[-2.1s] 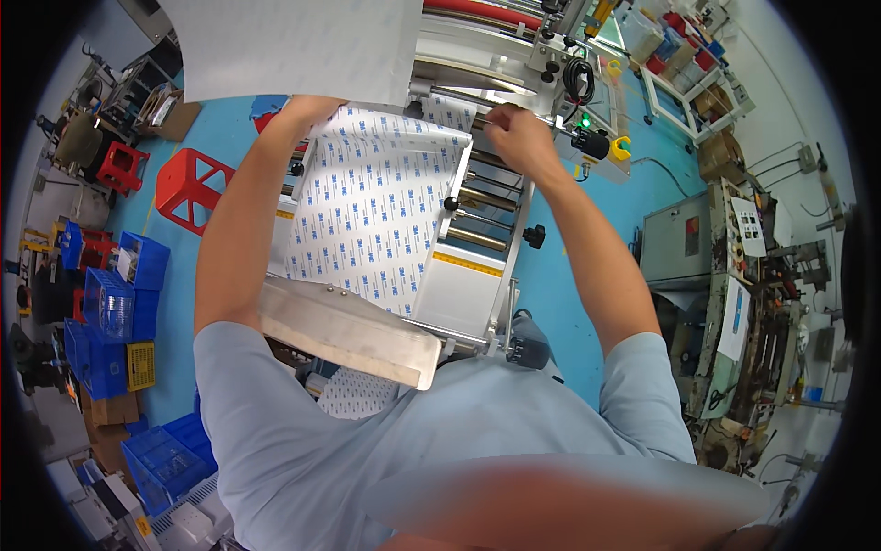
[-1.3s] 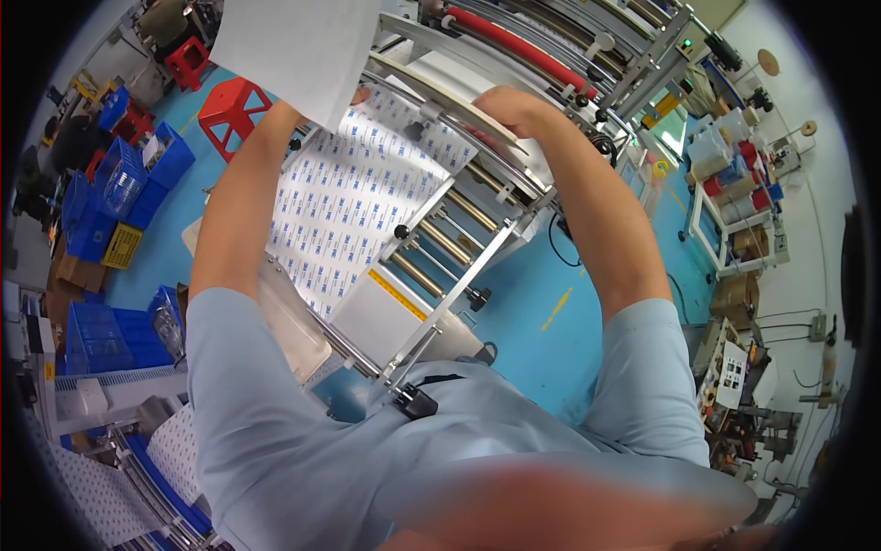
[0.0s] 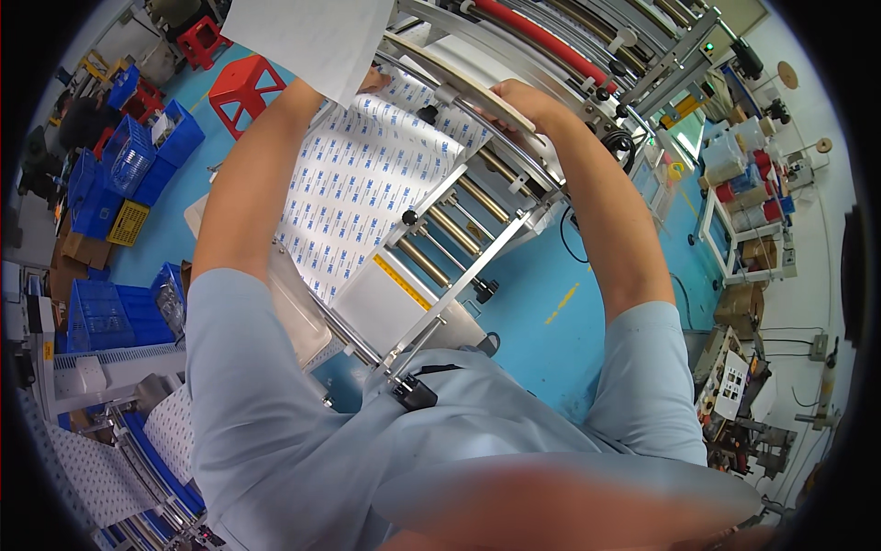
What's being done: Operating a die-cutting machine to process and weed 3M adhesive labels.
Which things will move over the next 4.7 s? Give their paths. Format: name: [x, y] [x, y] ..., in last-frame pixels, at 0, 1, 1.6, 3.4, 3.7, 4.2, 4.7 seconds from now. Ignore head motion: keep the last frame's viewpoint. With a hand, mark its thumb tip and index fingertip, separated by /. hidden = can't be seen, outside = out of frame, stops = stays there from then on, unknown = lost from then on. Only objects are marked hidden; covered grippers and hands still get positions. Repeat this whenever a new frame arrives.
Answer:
left hand: [391, 79]/[364, 88] [372, 223]/[356, 168] [372, 225]/[358, 169] unknown
right hand: [475, 114]/[478, 114] [475, 110]/[475, 112] [473, 110]/[478, 113] [465, 74]/[469, 104] [455, 65]/[461, 101] [440, 63]/[443, 94] [437, 62]/[435, 92]

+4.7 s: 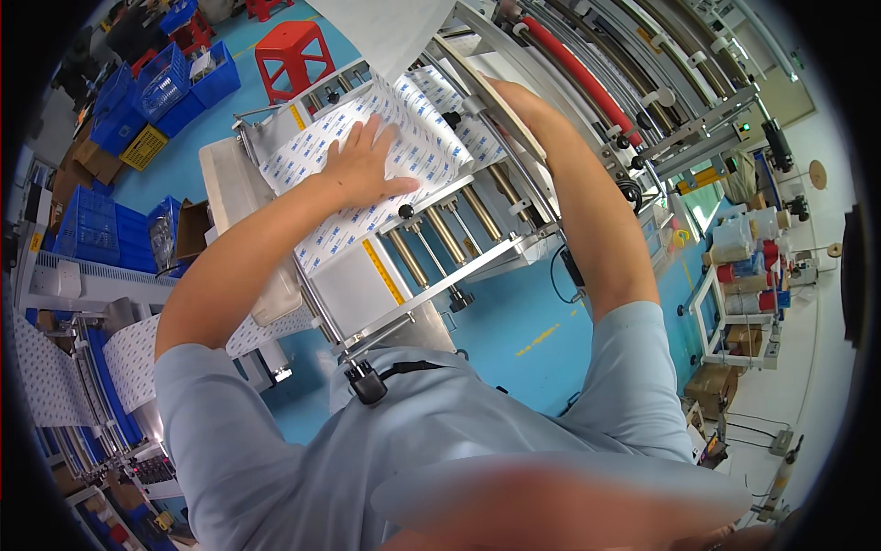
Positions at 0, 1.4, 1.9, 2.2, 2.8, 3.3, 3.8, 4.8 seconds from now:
white 3M-printed adhesive sheet: [372, 165] [383, 160] [385, 159] [384, 159] [387, 155] [386, 149] [382, 168] [373, 168]
right hand: [476, 74]/[467, 102] [518, 81]/[526, 79] [510, 93]/[523, 86] [507, 99]/[523, 91] [492, 101]/[491, 82] [479, 101]/[486, 79] [467, 89]/[472, 64] [484, 81]/[481, 65]

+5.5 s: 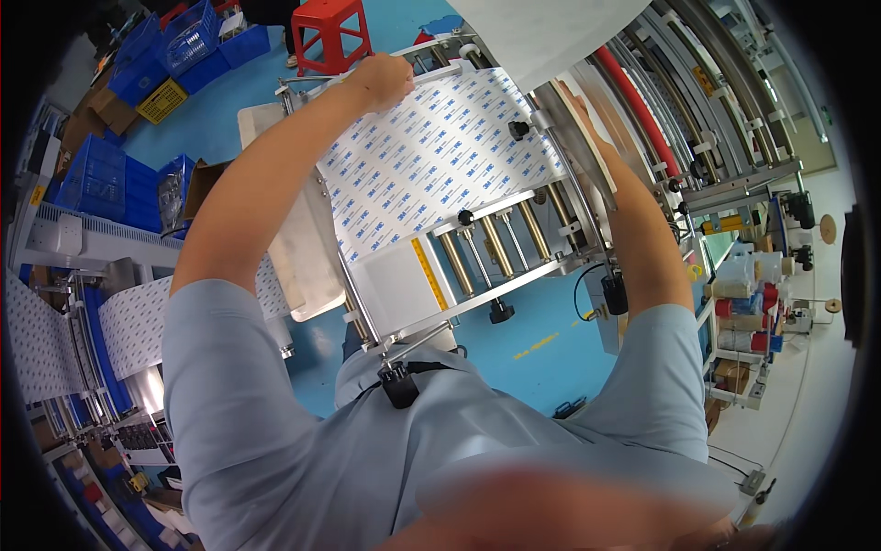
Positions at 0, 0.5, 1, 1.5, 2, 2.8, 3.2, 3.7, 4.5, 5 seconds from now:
white 3M-printed adhesive sheet: [429, 154] [429, 154] [429, 154] [414, 173] [418, 164] [401, 141] [401, 141] [425, 144] [413, 160] [413, 160]
metal edge guide with black knob: [465, 218] [465, 218] [465, 218] [460, 212] [453, 203] [438, 186] [440, 143] [440, 143] [455, 205] [463, 213]
metal edge guide with black knob: [406, 80] [416, 77] [387, 83] [387, 83] [387, 83] [410, 80] stops
left hand: [410, 83]/[402, 84] [412, 108]/[420, 71] [421, 181]/[466, 155] [399, 224]/[449, 215] [397, 226]/[451, 216] [412, 92]/[387, 91] [417, 95]/[391, 91] stops
right hand: [537, 104]/[541, 83] [628, 96]/[612, 89] [476, 236]/[485, 210] [473, 235]/[483, 217] [475, 234]/[485, 219] [469, 233]/[491, 231] [434, 190]/[458, 178] [358, 149]/[379, 122] [458, 243]/[484, 249] [469, 221]/[487, 242]

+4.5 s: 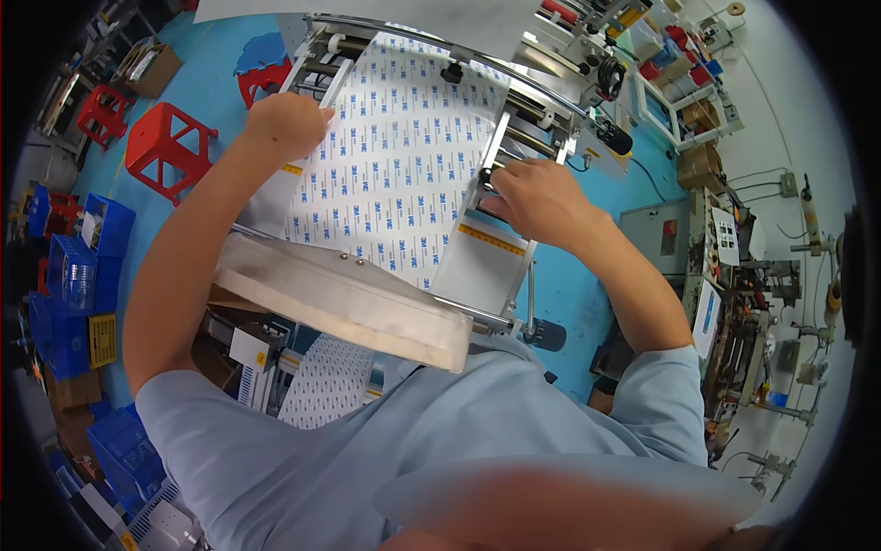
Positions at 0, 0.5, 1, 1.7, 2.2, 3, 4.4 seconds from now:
felt-lined steel pressure plate: [344, 300] [344, 300] [344, 300] [344, 300] [342, 295] [346, 302] [364, 288]
metal edge guide with black knob: [325, 105] [323, 109] [314, 119] stops
left hand: [325, 115]/[299, 131] [325, 114]/[298, 128] [438, 229]/[455, 201] [310, 197]/[304, 183] [220, 266]/[209, 255] [314, 331]/[314, 314] [350, 318]/[353, 290]
right hand: [488, 200]/[509, 188] [478, 177]/[502, 180] [531, 269]/[549, 266] [533, 339]/[539, 322] [536, 339]/[546, 323] [534, 340]/[544, 321] [533, 344]/[534, 322]

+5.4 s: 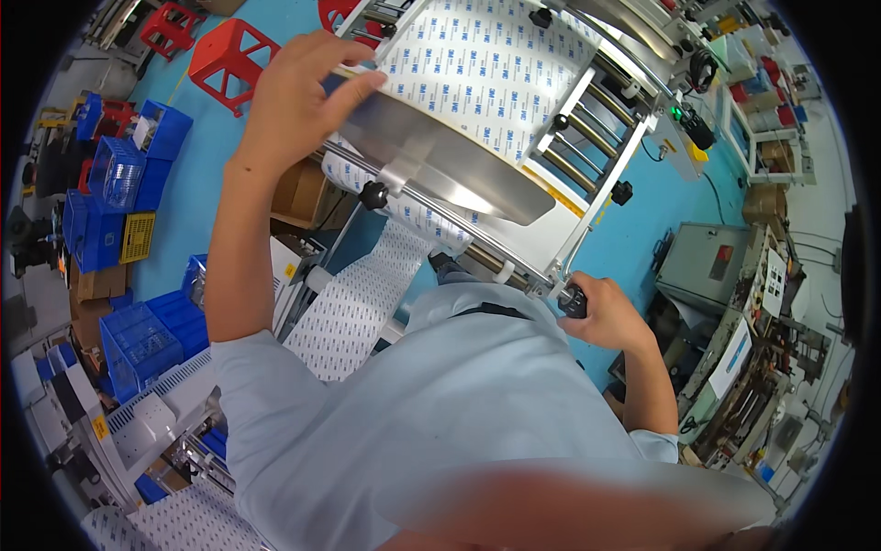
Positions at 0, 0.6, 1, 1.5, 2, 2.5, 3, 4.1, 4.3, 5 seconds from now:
black star locking knob: [373, 196] [377, 192] [382, 201] [375, 191] [374, 186] [378, 195] [389, 171] [395, 165] stops
left hand: [379, 86]/[366, 64] [375, 178]/[360, 168] [400, 213]/[383, 189] [395, 200]/[382, 179] [394, 196]/[382, 172] [399, 204]/[385, 180] [411, 178]/[391, 164] [406, 178]/[403, 151] [405, 182]/[396, 151] [398, 181]/[401, 156]

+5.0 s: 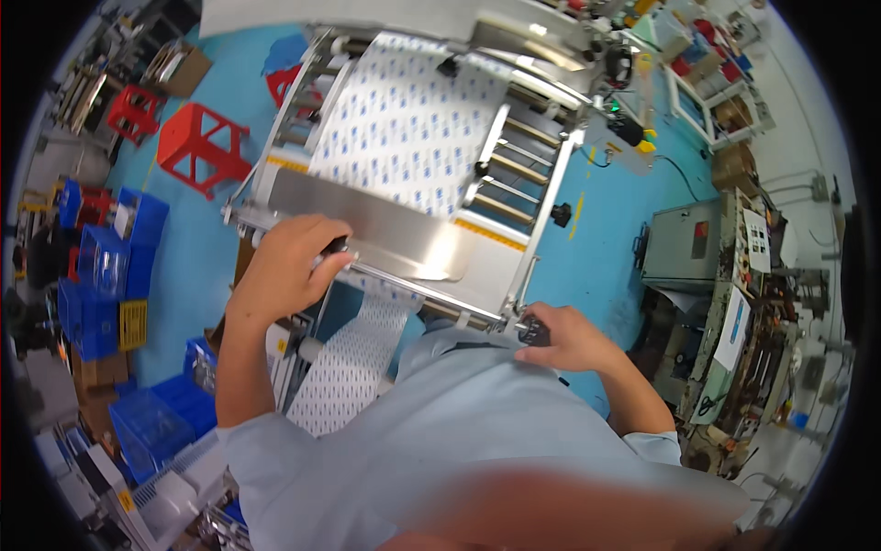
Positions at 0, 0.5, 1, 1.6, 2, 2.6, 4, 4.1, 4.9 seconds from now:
left hand: [344, 260]/[342, 237] [397, 191]/[382, 164] [300, 105]/[281, 119] [437, 148]/[399, 165] [478, 174]/[447, 192] [687, 245]/[679, 240] [683, 53]/[678, 50] [677, 38]/[673, 36] [633, 3]/outside
right hand: [523, 356]/[526, 324] [581, 324]/[568, 305] [600, 334]/[593, 318] [599, 324]/[591, 312] [657, 313]/[650, 301] [688, 268]/[681, 259] [690, 66]/[684, 65] [684, 56]/[679, 56] [644, 8]/[641, 11]

